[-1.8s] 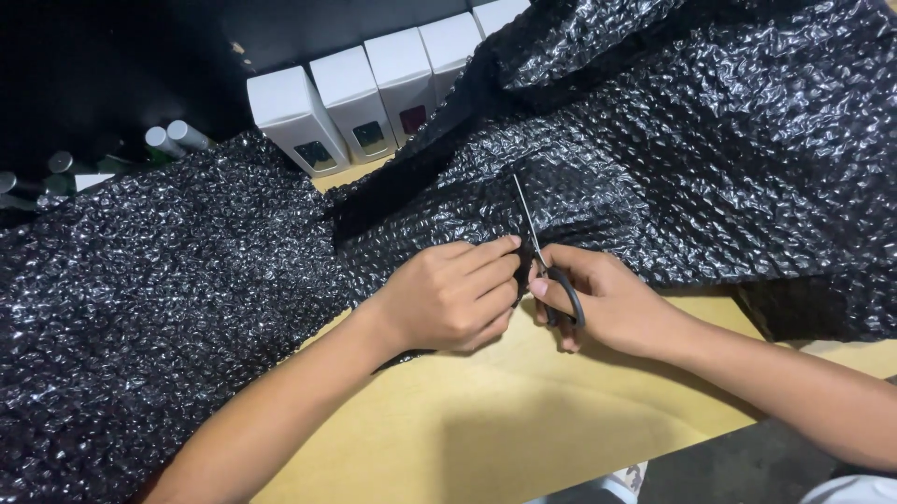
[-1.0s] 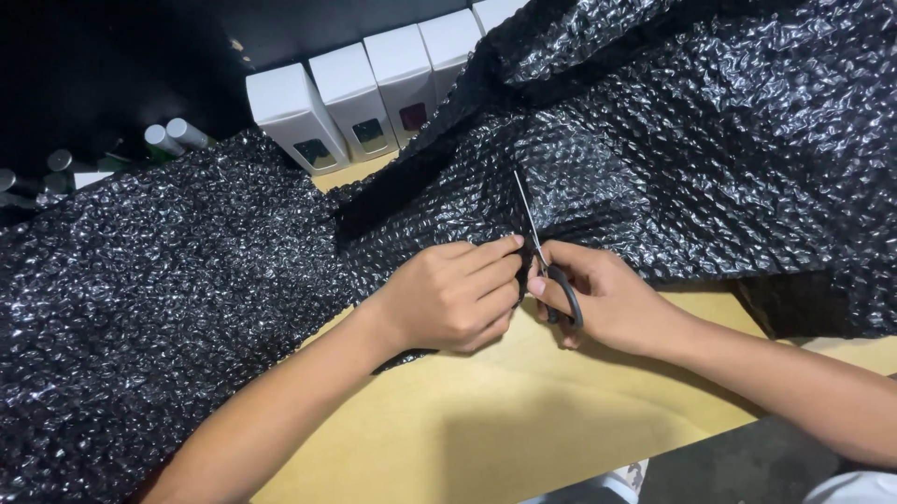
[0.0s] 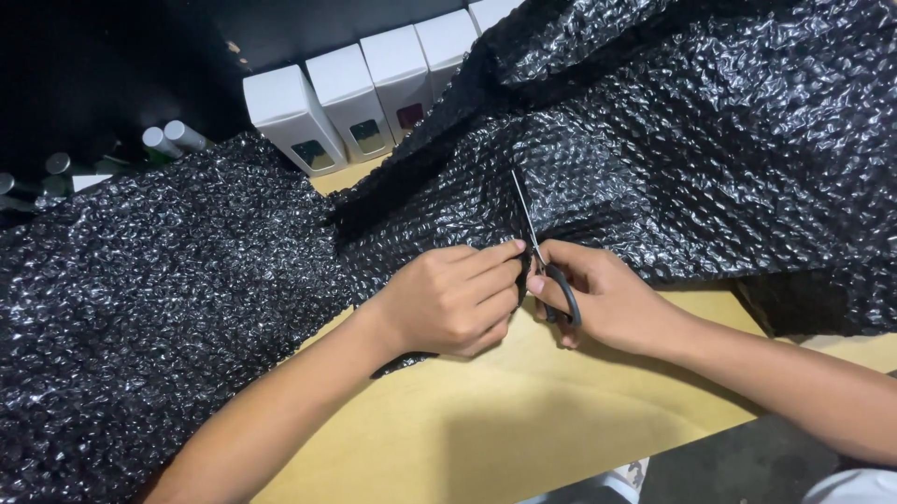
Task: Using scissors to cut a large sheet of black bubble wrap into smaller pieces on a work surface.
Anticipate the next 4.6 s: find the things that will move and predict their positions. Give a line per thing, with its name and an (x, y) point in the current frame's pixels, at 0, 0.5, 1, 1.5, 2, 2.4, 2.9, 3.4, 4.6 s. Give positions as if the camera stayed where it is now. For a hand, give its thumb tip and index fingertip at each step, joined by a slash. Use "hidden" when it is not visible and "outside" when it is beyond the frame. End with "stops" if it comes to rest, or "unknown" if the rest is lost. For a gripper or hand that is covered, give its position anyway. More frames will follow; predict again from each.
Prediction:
black-handled scissors: (540, 260) (539, 260) (538, 259) (538, 258) (538, 257) (554, 274) (577, 217) (570, 232) (580, 214)
large black bubble wrap sheet: (650, 165) (649, 165) (647, 165) (647, 166) (647, 164) (648, 165) (667, 160) (663, 158) (633, 140)
left hand: (513, 310)/(511, 295) (514, 311)/(511, 297) (514, 312)/(511, 298) (516, 314)/(510, 300) (512, 314)/(509, 302) (477, 258)/(466, 258) (493, 263)/(505, 203) (480, 258)/(504, 205) (486, 261)/(508, 204)
right hand: (526, 285)/(527, 299) (525, 284)/(527, 301) (523, 281)/(525, 299) (525, 280)/(524, 299) (526, 281)/(525, 300) (548, 302)/(562, 323) (568, 256)/(564, 219) (558, 249)/(554, 208) (572, 249)/(555, 208)

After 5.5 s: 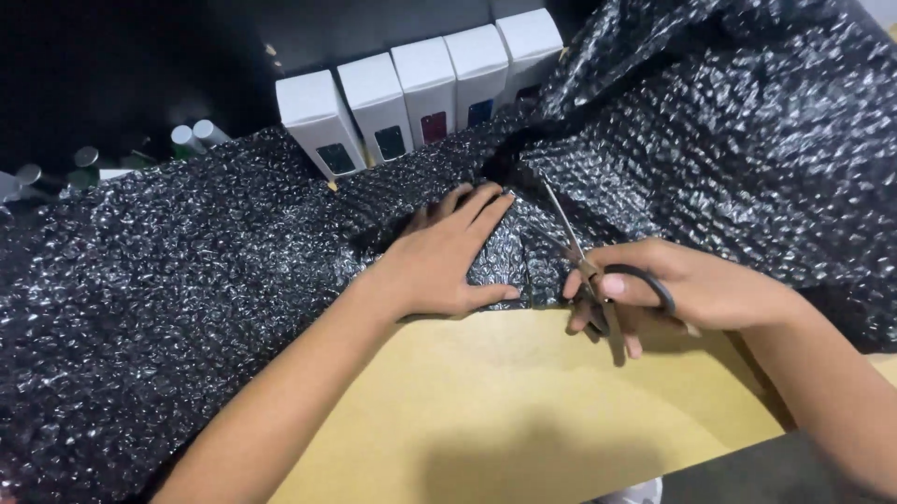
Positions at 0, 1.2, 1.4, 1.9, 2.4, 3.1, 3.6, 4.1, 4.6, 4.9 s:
black-handled scissors: (587, 269) (552, 266) (551, 263) (549, 258) (546, 252) (545, 252) (545, 253) (545, 253) (551, 260) (607, 269)
large black bubble wrap sheet: (673, 176) (647, 166) (644, 167) (642, 168) (647, 169) (650, 171) (649, 173) (651, 176) (651, 175) (643, 175)
left hand: (519, 296)/(511, 194) (524, 286)/(504, 195) (525, 284)/(505, 195) (534, 288)/(513, 194) (541, 293)/(523, 194) (547, 299)/(526, 201) (544, 298)/(524, 202) (544, 299)/(525, 202) (541, 296)/(521, 200) (512, 274)/(506, 202)
right hand: (598, 283)/(565, 305) (542, 278)/(541, 306) (543, 276)/(541, 297) (540, 271)/(538, 286) (539, 266)/(534, 278) (534, 265)/(534, 277) (533, 266)/(538, 281) (532, 267)/(538, 284) (534, 273)/(547, 299) (605, 313)/(600, 313)

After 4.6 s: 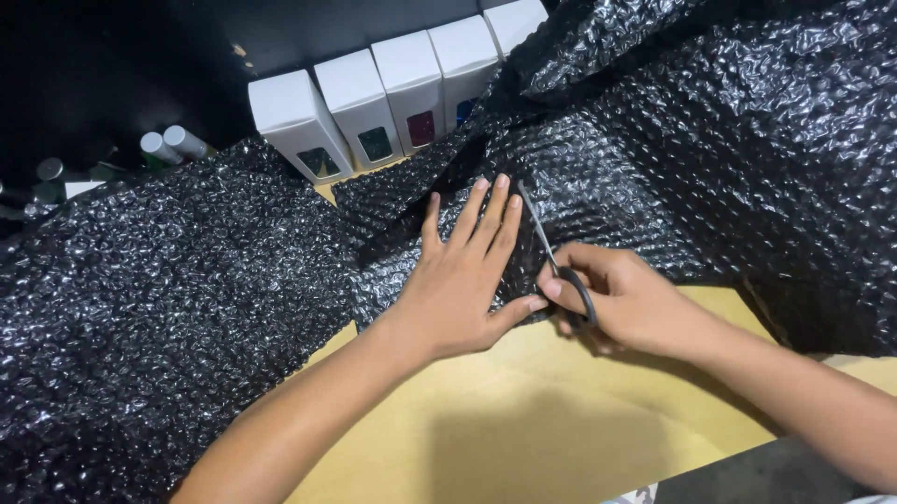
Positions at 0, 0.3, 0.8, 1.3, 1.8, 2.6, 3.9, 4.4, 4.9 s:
black-handled scissors: (554, 262) (615, 270) (604, 193) (585, 199) (597, 218) (595, 279) (564, 298) (559, 295) (556, 297)
large black bubble wrap sheet: (662, 165) (653, 164) (659, 171) (654, 177) (658, 185) (660, 164) (666, 170) (662, 169) (658, 171)
left hand: (545, 300)/(520, 198) (513, 276)/(504, 200) (515, 252)/(510, 174) (509, 245)/(474, 152) (533, 286)/(519, 198) (531, 306)/(520, 195) (534, 313)/(519, 189) stops
right hand: (536, 277)/(551, 304) (615, 318)/(610, 316) (577, 241)/(579, 209) (564, 243)/(565, 214) (559, 277)/(562, 227) (616, 291)/(585, 325) (547, 316)/(569, 350) (541, 310)/(567, 343) (540, 310)/(562, 345)

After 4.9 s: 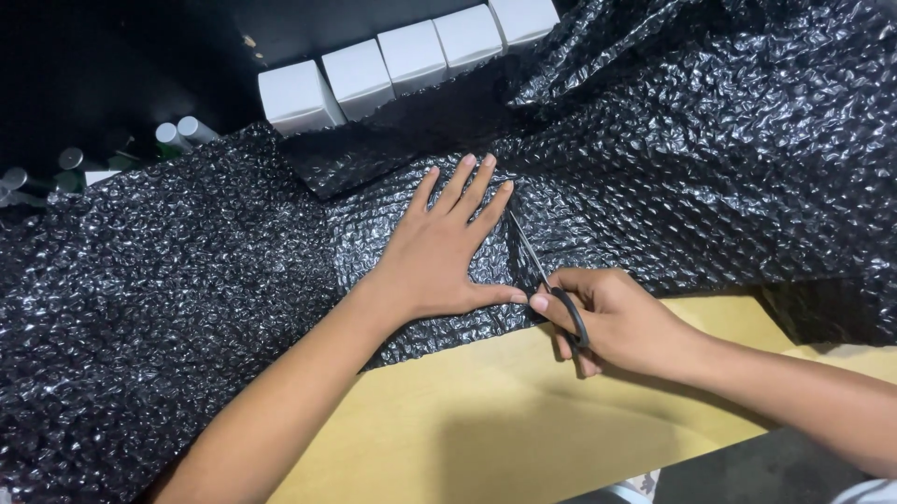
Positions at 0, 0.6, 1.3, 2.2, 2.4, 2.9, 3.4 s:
right hand: (532, 298)/(551, 331) (531, 298)/(553, 330) (527, 303)/(542, 329) (528, 293)/(537, 316) (525, 295)/(534, 317) (530, 298)/(554, 324) (526, 300)/(544, 324)

